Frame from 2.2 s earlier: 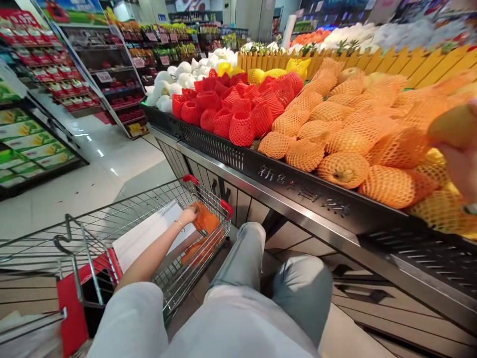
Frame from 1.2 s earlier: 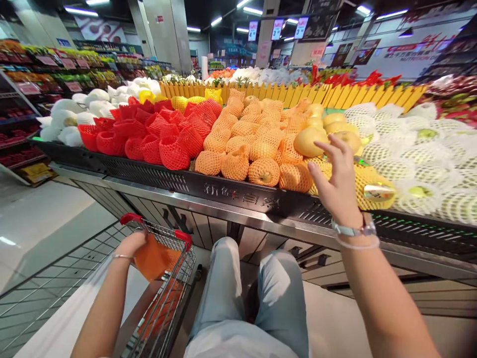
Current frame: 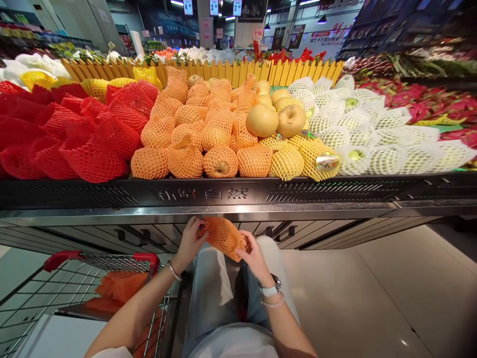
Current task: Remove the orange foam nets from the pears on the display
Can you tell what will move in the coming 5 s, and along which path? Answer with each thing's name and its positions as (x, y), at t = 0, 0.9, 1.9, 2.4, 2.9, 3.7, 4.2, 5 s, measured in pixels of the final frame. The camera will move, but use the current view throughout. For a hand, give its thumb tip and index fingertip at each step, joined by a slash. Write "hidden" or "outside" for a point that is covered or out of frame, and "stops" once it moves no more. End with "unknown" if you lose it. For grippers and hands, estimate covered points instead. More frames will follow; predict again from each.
yellow-brown pear: (262, 120) (262, 120) (262, 120) (262, 120) (262, 120) (262, 120) (262, 120) (271, 101)
orange foam net: (224, 237) (225, 265) (240, 255) (223, 257) (230, 256) (231, 258) (221, 240) (218, 236)
left hand: (210, 228)/(208, 227) (226, 254)/(225, 249) (228, 248)/(229, 250) (229, 240)/(219, 246) (223, 236)/(222, 240) (222, 258)/(220, 265) (220, 250)/(223, 231) (214, 249)/(221, 229)
right hand: (239, 248)/(235, 234) (233, 246)/(230, 240) (241, 243)/(246, 243) (233, 245)/(230, 248) (232, 249)/(226, 245) (230, 261)/(220, 246) (270, 202)/(267, 201) (261, 112)/(274, 79)

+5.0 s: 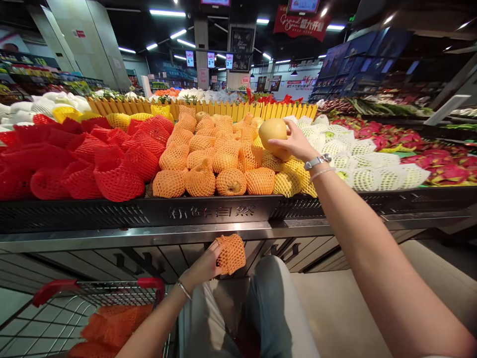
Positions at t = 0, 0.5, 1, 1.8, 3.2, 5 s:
yellow-brown pear: (274, 135) (298, 143) (262, 238) (252, 250) (246, 272) (242, 268)
orange foam net: (230, 254) (231, 257) (233, 256) (232, 261) (236, 274) (242, 267)
left hand: (227, 268)/(232, 246) (222, 270)/(230, 256) (233, 270)/(231, 248) (228, 275)/(233, 258) unknown
right hand: (267, 143)/(274, 120) (321, 135)/(291, 137) (272, 241)/(262, 234) (258, 248)/(251, 241) (257, 247)/(245, 254) (267, 253)/(265, 246)

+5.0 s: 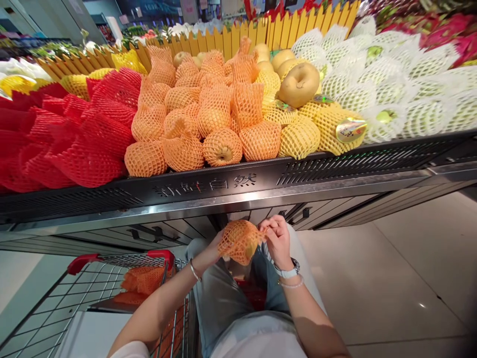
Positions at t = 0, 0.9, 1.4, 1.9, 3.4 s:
yellow-brown pear: (241, 241) (236, 224) (243, 232) (250, 227) (234, 227)
orange foam net: (240, 241) (237, 223) (242, 232) (249, 226) (230, 227)
left hand: (237, 236)/(240, 227) (229, 227)/(232, 219) (236, 233)/(240, 226) (236, 239)/(219, 204) (218, 222)/(226, 220)
right hand: (267, 227)/(266, 218) (264, 223)/(268, 210) (255, 226)/(250, 210) (262, 218)/(249, 214) (258, 219)/(246, 213)

